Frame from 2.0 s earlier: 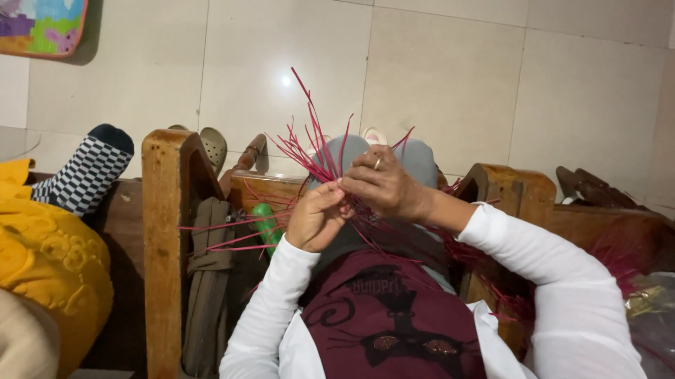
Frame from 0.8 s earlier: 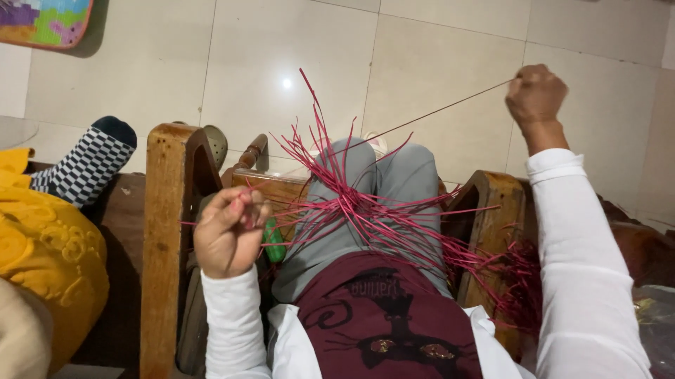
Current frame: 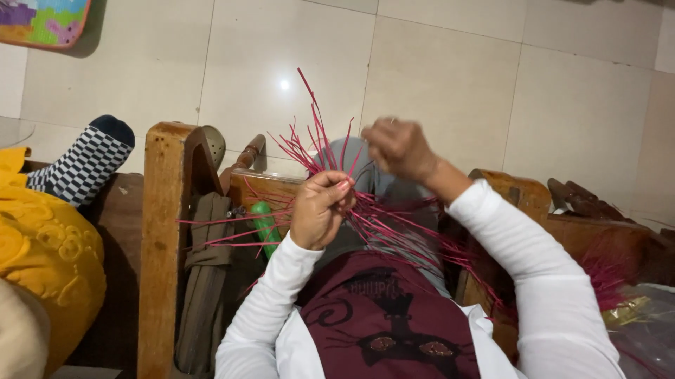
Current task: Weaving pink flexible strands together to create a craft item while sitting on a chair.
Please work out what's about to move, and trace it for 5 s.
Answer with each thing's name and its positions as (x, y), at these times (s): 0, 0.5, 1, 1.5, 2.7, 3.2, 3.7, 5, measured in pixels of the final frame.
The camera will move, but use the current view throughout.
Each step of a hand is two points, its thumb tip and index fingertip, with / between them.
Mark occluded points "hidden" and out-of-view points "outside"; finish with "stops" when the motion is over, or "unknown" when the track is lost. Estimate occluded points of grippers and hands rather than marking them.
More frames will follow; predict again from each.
single pink strand: (355, 160) (374, 133) (368, 169) (372, 156) (394, 124) (408, 119) (373, 104) (491, 65)
left hand: (348, 183)/(349, 179) (218, 229)/(220, 211) (362, 183)/(364, 184) (336, 196)/(344, 198) (387, 153)/(390, 150) (365, 168)/(367, 167) (343, 163)/(345, 160) (348, 140)/(353, 147)
right hand: (371, 139)/(360, 137) (507, 93)/(510, 88) (390, 166)/(364, 154) (403, 122)/(401, 122) (391, 152)/(392, 149) (429, 290)/(431, 283) (420, 283)/(423, 288) (426, 76)/(433, 57)

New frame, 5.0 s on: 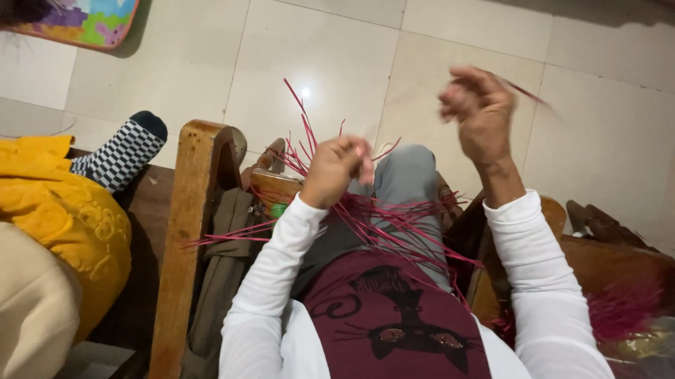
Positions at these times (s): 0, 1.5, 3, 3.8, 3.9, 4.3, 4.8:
pink woven piece with loose ends: (348, 204) (348, 204) (343, 199) (331, 190) (331, 190) (338, 191) (342, 192)
single pink strand: (506, 83) (395, 116) (384, 154) (368, 140) (369, 142) hidden hidden
left hand: (365, 146)/(369, 153) (312, 137)/(322, 144) (334, 196)/(332, 197) (334, 189)/(335, 188) (334, 189)/(336, 188) (339, 192)/(337, 194) (342, 189)/(345, 189)
right hand: (443, 90)/(451, 73) (447, 77)/(435, 85) (365, 197)/(358, 212) (333, 192)/(332, 190) (338, 196)/(333, 195) (348, 190)/(339, 187) (348, 191)/(350, 187)

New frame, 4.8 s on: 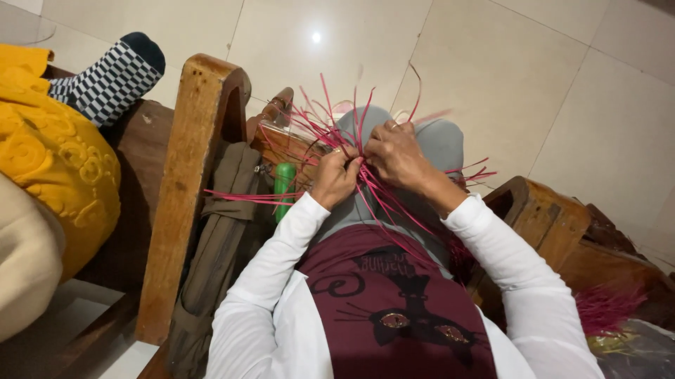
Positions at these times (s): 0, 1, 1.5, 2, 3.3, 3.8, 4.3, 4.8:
left hand: (360, 158)/(363, 159) (351, 162)/(354, 158) (354, 164)/(359, 163) (355, 162)/(360, 163) (351, 166)/(350, 168) (358, 167)/(358, 158) stops
right hand: (366, 160)/(369, 157) (367, 164)/(364, 155) (354, 159)/(352, 158) (371, 163)/(366, 164) (358, 148)/(361, 153) (359, 150)/(360, 149) (358, 151)/(355, 148) (357, 158)/(354, 155)

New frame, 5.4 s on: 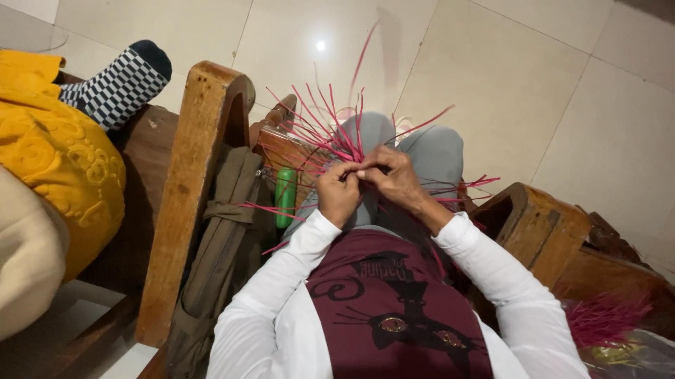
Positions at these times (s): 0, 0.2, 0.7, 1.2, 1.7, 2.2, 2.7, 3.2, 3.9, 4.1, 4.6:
pink woven piece with loose ends: (359, 163) (359, 168) (361, 168) (364, 168) (364, 170) (359, 167) (362, 168) (361, 166) (364, 170) (365, 165) (389, 180)
left hand: (352, 174)/(361, 168) (350, 174)/(352, 168) (349, 160)/(353, 166) (363, 169)/(362, 172) (364, 173)/(363, 175) (363, 173)/(366, 173) (365, 172)/(363, 178) (362, 173)/(364, 178) (359, 159)/(344, 181) (357, 158)/(354, 185) (417, 202)/(416, 191)
right hand: (359, 173)/(359, 168) (359, 186)/(360, 183) (370, 210)/(362, 214) (369, 195)/(368, 194) (352, 115)/(354, 117) (358, 160)/(355, 161) (373, 173)/(373, 174) (360, 169)/(356, 162) (433, 140)/(434, 117) (494, 201)/(490, 181) (561, 338)/(566, 307)

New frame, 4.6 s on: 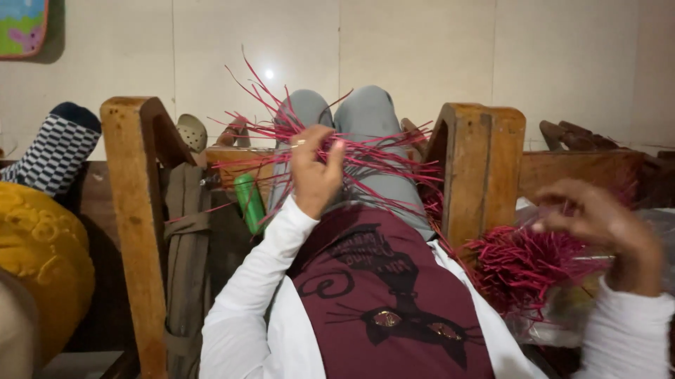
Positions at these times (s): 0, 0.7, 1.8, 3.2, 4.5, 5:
pink woven piece with loose ends: (329, 145) (315, 142) stops
single pink strand: hidden hidden (497, 181) (383, 95) (319, 131) (335, 107)
bundle of pink strands: (533, 256) (532, 260) (546, 232) (514, 209) stops
left hand: (338, 143)/(335, 134) (420, 177)/(421, 176) (500, 212)/(486, 199) (343, 167)/(356, 158) (320, 142)/(324, 138) (308, 151)/(314, 150)
right hand: (537, 228)/(532, 199) (524, 277)/(514, 263) (515, 219)/(511, 227) (338, 169)/(315, 165) (318, 126)/(311, 136) (369, 70)/(359, 70)

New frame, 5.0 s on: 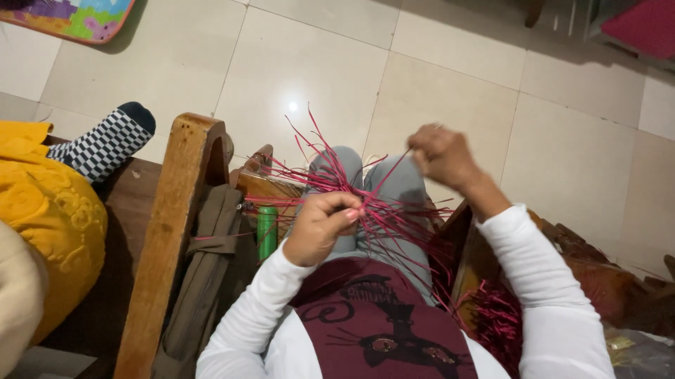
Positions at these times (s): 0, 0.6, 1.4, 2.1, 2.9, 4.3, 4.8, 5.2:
single pink strand: (386, 177) (385, 102) (361, 13) (365, 60) (405, 82) (468, 267) (456, 262) (443, 258)
bundle of pink strands: (504, 321) (504, 321) (504, 321) (504, 321) (504, 321) (504, 321) outside (660, 341)
left hand: (358, 211)/(364, 212) (268, 161)/(268, 154) (379, 176)/(379, 177) (377, 183)/(375, 187) (370, 182)/(368, 184) (396, 195)/(387, 205) (405, 197)/(396, 207) (399, 193)/(394, 202)
right hand: (418, 151)/(410, 149) (486, 102)/(482, 102) (382, 155)/(376, 153) (425, 125)/(394, 120) (539, 206)/(544, 212) (523, 378)/(544, 329) (622, 323)/(667, 337) unknown

